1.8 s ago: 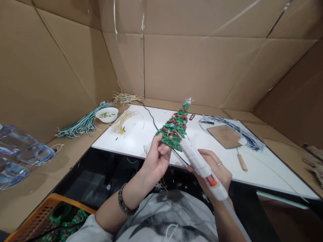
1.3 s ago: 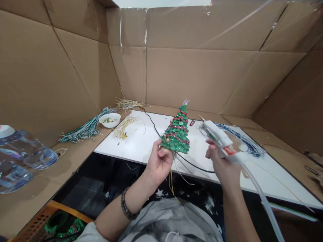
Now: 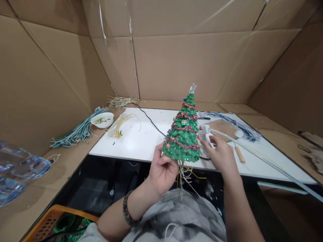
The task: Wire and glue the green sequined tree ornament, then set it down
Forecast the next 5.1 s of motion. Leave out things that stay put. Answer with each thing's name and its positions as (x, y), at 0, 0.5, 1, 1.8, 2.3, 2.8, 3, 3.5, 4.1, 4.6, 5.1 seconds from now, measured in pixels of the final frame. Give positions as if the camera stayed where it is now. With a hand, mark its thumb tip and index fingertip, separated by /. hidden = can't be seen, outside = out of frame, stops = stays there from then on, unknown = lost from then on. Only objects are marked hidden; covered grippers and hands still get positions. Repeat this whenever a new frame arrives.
green Christmas tree ornament: (184, 132) (189, 135) (194, 133) (192, 136) (180, 131) (178, 129) (179, 130) (180, 130) (180, 130) (179, 131) (181, 132)
left hand: (165, 143)/(158, 144) (167, 144)/(164, 145) (186, 150)/(180, 151) (184, 146)/(179, 154) (176, 141)/(175, 147) (177, 140)/(173, 144) (177, 140)/(173, 144) (176, 139)/(174, 143) (174, 136)/(172, 142) (173, 137)/(174, 144) (173, 139)/(172, 145)
right hand: (202, 139)/(205, 142) (195, 124)/(190, 120) (204, 120)/(195, 119) (203, 125)/(196, 123) (194, 121)/(182, 122) (188, 122)/(177, 124) (189, 122)/(176, 124) (193, 121)/(178, 123) (194, 122)/(180, 122) (194, 125)/(180, 124) (197, 126)/(179, 121)

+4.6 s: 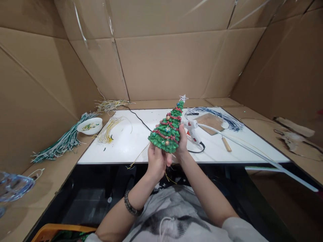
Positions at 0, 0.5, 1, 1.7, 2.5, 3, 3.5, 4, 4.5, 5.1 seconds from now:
green Christmas tree ornament: (169, 130) (170, 131) (170, 131) (170, 132) (171, 132) (175, 129) (169, 127) (161, 119) stops
wooden-handled awl: (226, 143) (226, 143) (226, 143) (226, 143) (226, 143) (226, 143) (226, 143) (226, 143) (205, 143) (185, 143)
left hand: (162, 136)/(165, 143) (162, 138)/(164, 144) (162, 139)/(164, 146) (163, 140)/(166, 147) (161, 140)/(166, 145) (162, 144)/(167, 147) (165, 141)/(162, 140) (157, 132)/(154, 134) stops
right hand: (182, 122)/(169, 123) (183, 123)/(168, 120) (184, 124)/(168, 122) (185, 123)/(165, 119) (186, 124)/(167, 123) (189, 122)/(169, 119) (175, 126)/(171, 118) (216, 142)/(212, 145) unknown

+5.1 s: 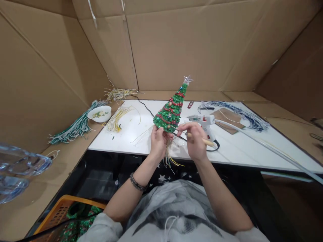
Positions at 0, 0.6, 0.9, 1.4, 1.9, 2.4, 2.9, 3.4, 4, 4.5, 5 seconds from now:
wooden-handled awl: (198, 139) (195, 134) (195, 133) (194, 133) (194, 133) (197, 134) (198, 136) (193, 147) (194, 150) (195, 150) (211, 141)
left hand: (166, 124)/(163, 126) (167, 124)/(163, 126) (167, 124)/(164, 126) (167, 123)/(166, 127) (168, 123)/(166, 126) (168, 124)/(167, 126) (167, 127)/(167, 127) (169, 128)/(168, 127) (172, 130)/(171, 127) (172, 130)/(169, 127) (167, 127)/(167, 126)
right hand: (196, 126)/(183, 132) (184, 121)/(179, 131) (183, 121)/(179, 131) (183, 120)/(178, 130) (184, 120)/(179, 130) (188, 120)/(181, 131) (187, 121)/(180, 134) (184, 130)/(176, 141) (183, 134)/(175, 141) (184, 134)/(176, 142) (209, 125)/(195, 137)

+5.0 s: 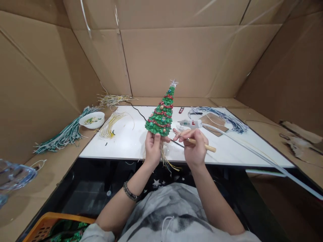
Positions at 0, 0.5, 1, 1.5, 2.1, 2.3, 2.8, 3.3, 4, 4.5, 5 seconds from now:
green Christmas tree ornament: (162, 115) (161, 111) (165, 108) (164, 111) (165, 111) (165, 112) (166, 113) (168, 114) (165, 115) (169, 114) (171, 116)
wooden-handled awl: (199, 143) (198, 156) (203, 163) (202, 157) (205, 157) (204, 157) (202, 154) (200, 149) (202, 155) (202, 152) (202, 150)
left hand: (160, 131)/(160, 131) (159, 137)/(160, 131) (162, 140)/(161, 134) (162, 140)/(161, 133) (164, 141)/(162, 133) (165, 140)/(163, 132) (167, 142)/(165, 133) (167, 143)/(167, 136) (165, 140)/(164, 134) (166, 142)/(166, 134) (167, 145)/(167, 138)
right hand: (196, 129)/(185, 140) (179, 138)/(175, 149) (183, 143)/(178, 155) (182, 138)/(179, 151) (190, 137)/(185, 151) (188, 137)/(183, 151) (188, 136)/(183, 149) (190, 132)/(185, 146) (189, 137)/(184, 149) (187, 135)/(184, 149) (190, 135)/(188, 148)

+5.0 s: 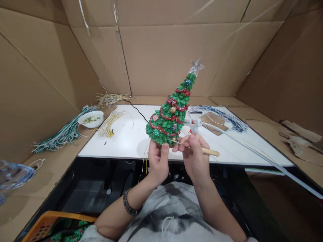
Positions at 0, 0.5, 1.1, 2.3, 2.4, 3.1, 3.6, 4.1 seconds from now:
wooden-handled awl: (201, 149) (199, 145) (204, 149) (205, 152) (207, 156) (205, 163) (203, 150) (200, 145)
right hand: (188, 134)/(187, 148) (186, 134)/(187, 147) (192, 134)/(190, 147) (194, 137)/(191, 151) (194, 139)/(190, 153) (188, 145)/(183, 157) (188, 137)/(188, 151) (186, 133)/(189, 149)

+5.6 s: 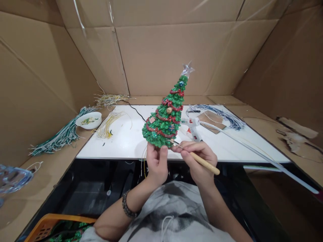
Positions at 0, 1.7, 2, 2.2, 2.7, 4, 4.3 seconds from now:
green Christmas tree ornament: (166, 117) (166, 117) (157, 116) stops
wooden-handled awl: (198, 159) (195, 155) (202, 161) (209, 166) (170, 169) (187, 146) (242, 162)
left hand: (165, 145)/(162, 139) (165, 143)/(165, 139) (157, 136)/(156, 132) (155, 133)/(154, 131) (156, 133)/(155, 132) (156, 132)/(154, 129) (156, 132)/(154, 128)
right hand: (180, 152)/(186, 151) (186, 157)/(182, 153) unknown

